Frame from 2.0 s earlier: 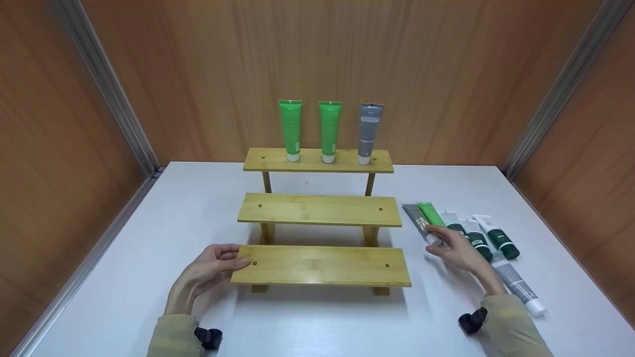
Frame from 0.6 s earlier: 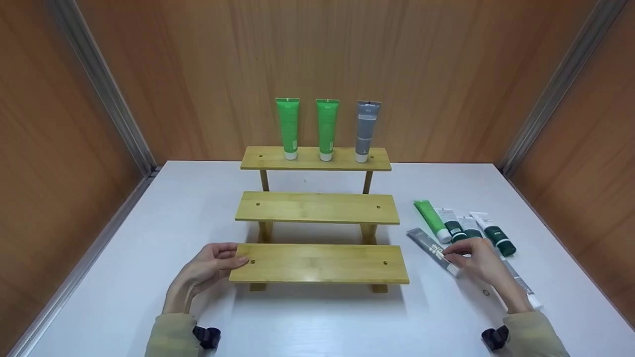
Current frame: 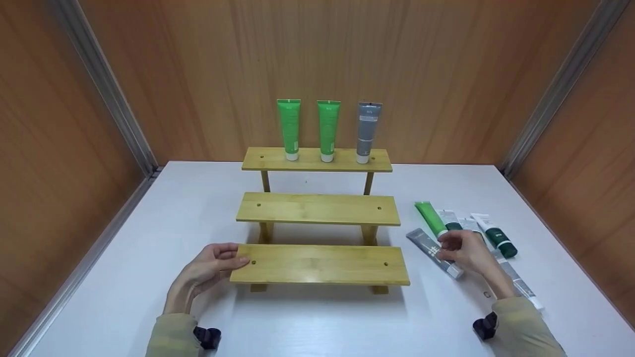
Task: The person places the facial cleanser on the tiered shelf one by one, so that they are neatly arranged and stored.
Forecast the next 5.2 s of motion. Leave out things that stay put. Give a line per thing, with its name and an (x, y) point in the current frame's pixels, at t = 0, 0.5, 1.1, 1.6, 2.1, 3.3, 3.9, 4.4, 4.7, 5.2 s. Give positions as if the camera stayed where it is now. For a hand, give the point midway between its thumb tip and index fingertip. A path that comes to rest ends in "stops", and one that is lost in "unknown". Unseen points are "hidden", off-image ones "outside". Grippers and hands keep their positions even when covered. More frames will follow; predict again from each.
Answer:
gray cleanser tube with white cap: (434, 252) (432, 251) (431, 249) (431, 244) (430, 229) (412, 207) (388, 193) (360, 188) (342, 186) (317, 183)
right hand: (433, 250) (428, 251) (429, 250) (429, 243) (427, 232) (406, 207) (381, 195) (354, 189) (335, 188) (309, 185)

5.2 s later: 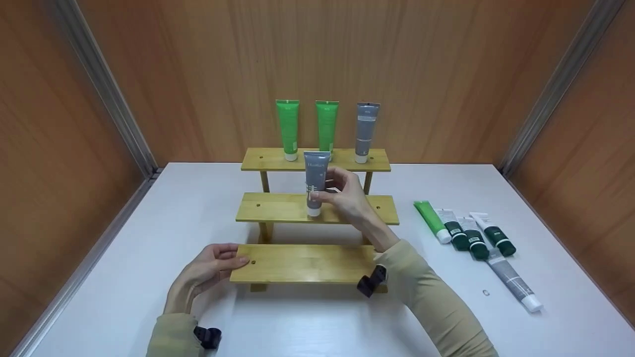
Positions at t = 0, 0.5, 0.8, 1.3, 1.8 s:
gray cleanser tube with white cap: (316, 182) (298, 180) (290, 178) (285, 178) (284, 179)
right hand: (308, 184) (291, 183) (282, 181) (278, 181) (277, 182)

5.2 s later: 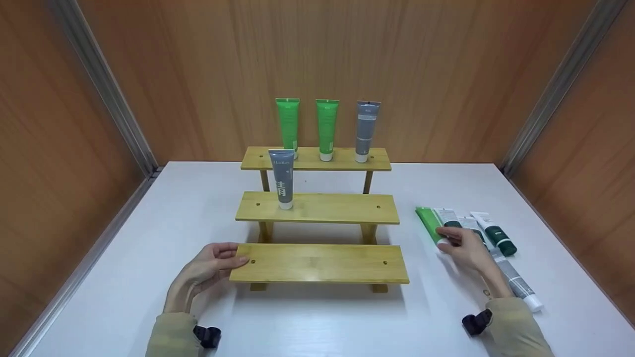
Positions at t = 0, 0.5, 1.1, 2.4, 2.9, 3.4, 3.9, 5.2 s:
bright green cleanser tube: (433, 227) (433, 233) (434, 245) (433, 247) (429, 241) (433, 233) (434, 224) (415, 200)
right hand: (433, 238) (435, 243) (440, 248) (433, 250) (431, 245) (431, 236) (429, 230) (408, 202)

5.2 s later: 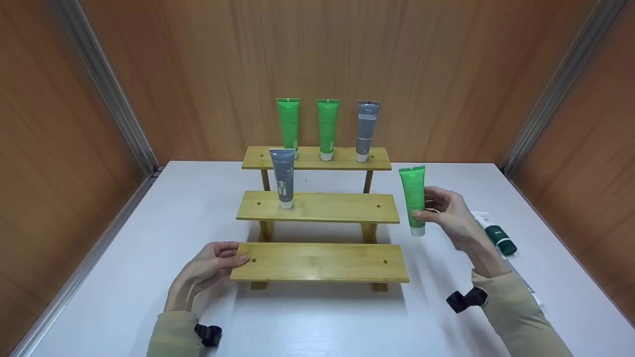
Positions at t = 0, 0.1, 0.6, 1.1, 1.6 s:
bright green cleanser tube: (415, 199) (412, 197) (392, 189) (370, 184) (350, 180)
right hand: (408, 201) (404, 200) (384, 193) (362, 187) (343, 183)

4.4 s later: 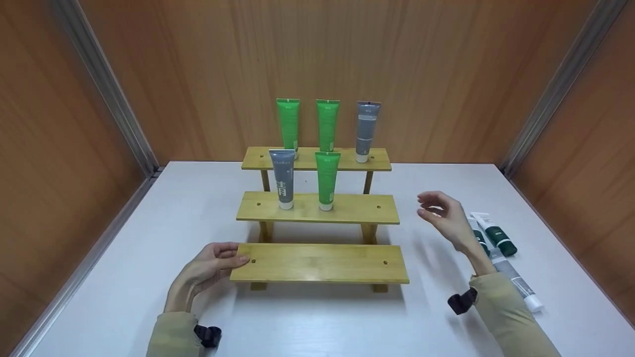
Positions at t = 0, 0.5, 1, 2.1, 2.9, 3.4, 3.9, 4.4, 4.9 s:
white and dark green tube: (453, 229) (453, 229) (452, 229) (449, 249) (446, 248) (445, 248) (442, 245) (439, 237) (435, 229)
right hand: (412, 204) (443, 226) (446, 233) (446, 240) (441, 244) (441, 245) (439, 242) (435, 234) (430, 226)

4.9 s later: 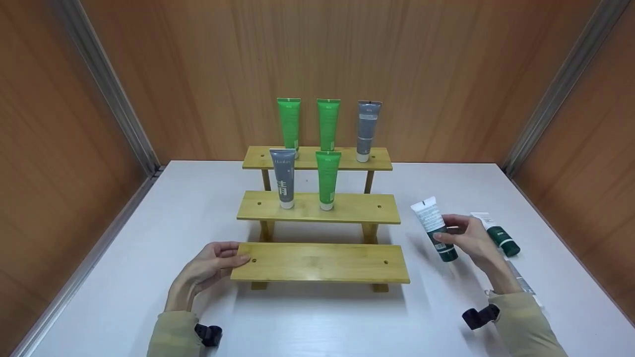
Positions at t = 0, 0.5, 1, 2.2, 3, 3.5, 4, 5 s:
white and dark green tube: (436, 229) (433, 223) (428, 216) (406, 194) (383, 185) (375, 184) stops
right hand: (431, 226) (428, 219) (422, 211) (400, 192) (377, 182) (369, 180) stops

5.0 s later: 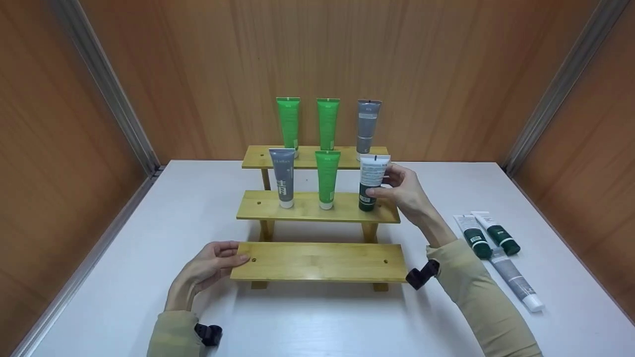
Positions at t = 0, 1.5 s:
right hand: (365, 179) (461, 233)

